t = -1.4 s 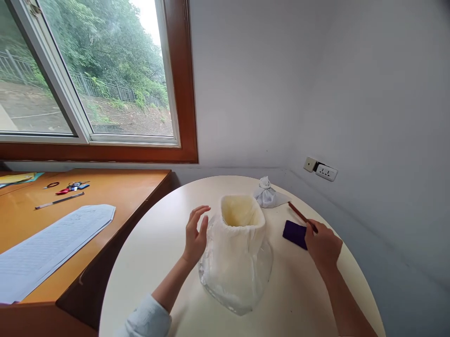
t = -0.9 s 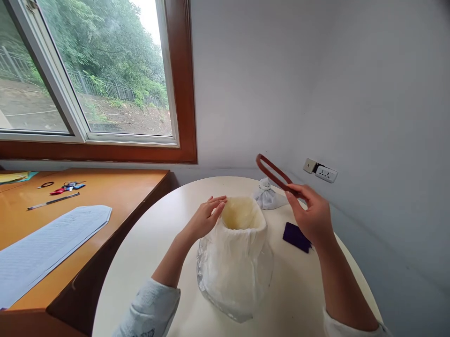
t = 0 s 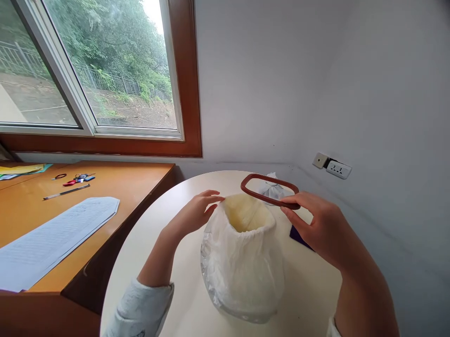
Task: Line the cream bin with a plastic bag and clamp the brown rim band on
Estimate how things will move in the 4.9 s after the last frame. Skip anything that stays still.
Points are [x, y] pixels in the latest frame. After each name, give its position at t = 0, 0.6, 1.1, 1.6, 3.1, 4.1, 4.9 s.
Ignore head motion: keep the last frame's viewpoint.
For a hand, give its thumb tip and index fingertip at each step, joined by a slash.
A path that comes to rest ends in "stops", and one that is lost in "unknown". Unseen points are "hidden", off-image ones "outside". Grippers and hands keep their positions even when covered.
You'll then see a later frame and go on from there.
brown rim band: [270, 190] [273, 195] [264, 204] [255, 210] [251, 220] [255, 224] [256, 223]
cream bin lined with plastic bag: [244, 253] [247, 259] [250, 263] [251, 263] [251, 260] [253, 264] [254, 263]
left hand: [217, 205]/[227, 201] [220, 214]/[226, 215] [215, 213]/[232, 209] [218, 209]/[232, 209] [231, 207]/[238, 205] [234, 210]/[241, 209] [235, 209]/[241, 208]
right hand: [286, 209]/[280, 205] [280, 214]/[287, 219] [277, 226]/[288, 231] [269, 235]/[277, 239] [265, 238]/[264, 203] [270, 246]/[265, 209] [272, 244]/[268, 206]

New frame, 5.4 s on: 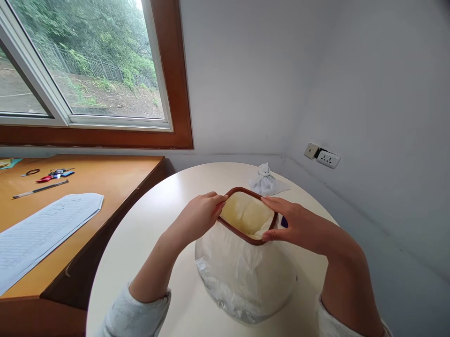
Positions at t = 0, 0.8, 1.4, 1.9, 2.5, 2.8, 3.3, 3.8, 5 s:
brown rim band: [247, 215] [247, 216] [247, 216] [247, 215] [246, 216] [245, 215] [245, 215] [243, 215] [238, 190]
left hand: [225, 203]/[232, 204] [226, 203]/[232, 205] [226, 203]/[232, 206] [226, 203]/[230, 207] [222, 206]/[223, 211] [221, 209]/[222, 213] [224, 206]/[223, 212] [220, 205]/[224, 204] [210, 181]/[213, 175]
right hand: [261, 237]/[255, 201] [260, 236]/[253, 202] [260, 235]/[254, 203] [261, 235]/[254, 201] [263, 233]/[260, 194] [264, 232]/[267, 195] [272, 212]/[268, 196] [268, 205]/[264, 204] [294, 187]/[286, 190]

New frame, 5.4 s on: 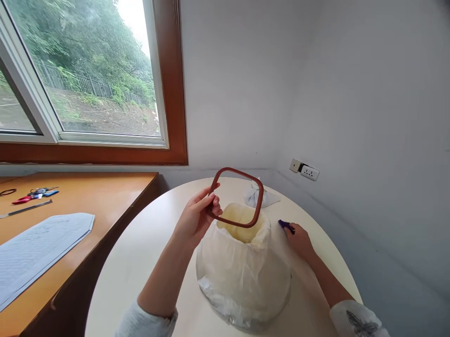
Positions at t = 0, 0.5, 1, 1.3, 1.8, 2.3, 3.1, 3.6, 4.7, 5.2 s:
brown rim band: [236, 198] [230, 207] [232, 194] [232, 201] [214, 187] [211, 179] [237, 186] [241, 199] [232, 227] [237, 227]
cream bin lined with plastic bag: [242, 261] [242, 261] [242, 261] [242, 261] [242, 261] [242, 261] [242, 261] [242, 261] [227, 270] [230, 269]
purple cloth: [286, 226] [228, 173] [207, 224] [258, 159] [242, 199] [278, 224] [304, 251] stops
left hand: [215, 194]/[220, 185] [210, 191]/[222, 189] [203, 187]/[211, 182] [210, 189]/[217, 190] [186, 186]/[192, 192] [208, 193]/[207, 195] [252, 224]/[247, 221] [257, 227]/[255, 204] [215, 216]/[221, 204] [216, 215]/[221, 204]
right hand: [286, 224]/[288, 228] [234, 180]/[229, 173] [213, 220]/[209, 224] [257, 176]/[249, 168] [252, 209]/[244, 199] [283, 213]/[273, 209] [273, 212]/[255, 212] [258, 212]/[251, 196] [256, 227]/[249, 212] [258, 223]/[249, 211]

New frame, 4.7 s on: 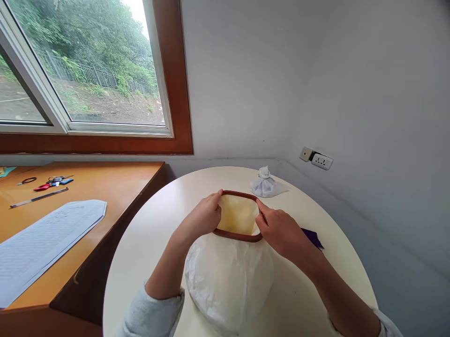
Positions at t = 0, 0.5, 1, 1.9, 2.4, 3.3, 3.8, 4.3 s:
brown rim band: [238, 215] [242, 216] [243, 217] [244, 213] [276, 186] [310, 190] stops
cream bin lined with plastic bag: [233, 257] [235, 257] [237, 257] [238, 254] [268, 212] [303, 217] [305, 214] [305, 206]
left hand: [220, 204]/[226, 192] [221, 203]/[226, 192] [223, 206]/[229, 194] [225, 196]/[221, 184] [225, 197]/[223, 186] [230, 205]/[227, 196] [243, 215]/[240, 205] [242, 215]/[239, 205]
right hand: [263, 216]/[255, 201] [265, 212]/[256, 200] [265, 214]/[259, 199] [249, 237]/[243, 237] [290, 200]/[282, 202] [328, 204]/[320, 207] [324, 260]/[321, 250] [320, 224]/[318, 224]

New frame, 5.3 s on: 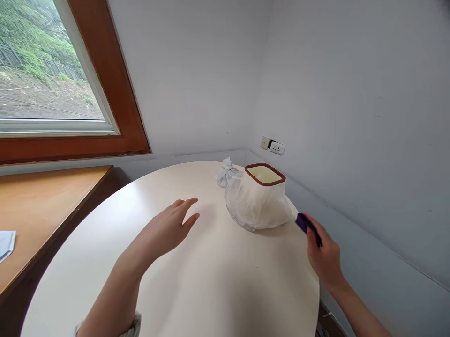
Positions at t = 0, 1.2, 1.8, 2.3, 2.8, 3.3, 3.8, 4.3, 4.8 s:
purple cloth: [308, 227] [275, 244] stops
left hand: [198, 214]/[197, 204] [185, 260]/[186, 234] unknown
right hand: [308, 232]/[303, 215] [204, 251]/[199, 231] unknown

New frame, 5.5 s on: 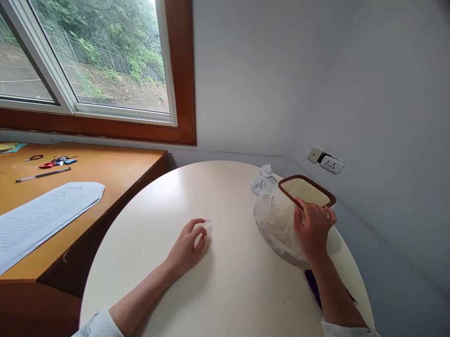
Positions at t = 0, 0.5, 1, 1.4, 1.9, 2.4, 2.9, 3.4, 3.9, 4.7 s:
brown rim band: [307, 193] [265, 202] [247, 209] [247, 209] [242, 208] [235, 208] stops
cream bin lined with plastic bag: [293, 220] [252, 235] [242, 244] [243, 245] [237, 242] [226, 238] [222, 235] stops
left hand: [204, 236]/[205, 240] [216, 238]/[214, 217] [235, 244]/[214, 209] [234, 243]/[213, 209] [235, 248]/[210, 209] [236, 249]/[202, 208] [226, 241]/[199, 207] [225, 239]/[201, 207] [227, 240]/[203, 209] [227, 240]/[204, 209]
right hand: [298, 208]/[296, 200] [263, 227]/[257, 220] [255, 243]/[249, 228] [270, 235]/[268, 216] [258, 235]/[252, 223] [250, 239]/[245, 231] [247, 242]/[241, 238] [240, 246]/[236, 240] [240, 245]/[239, 244] [241, 246]/[240, 244]

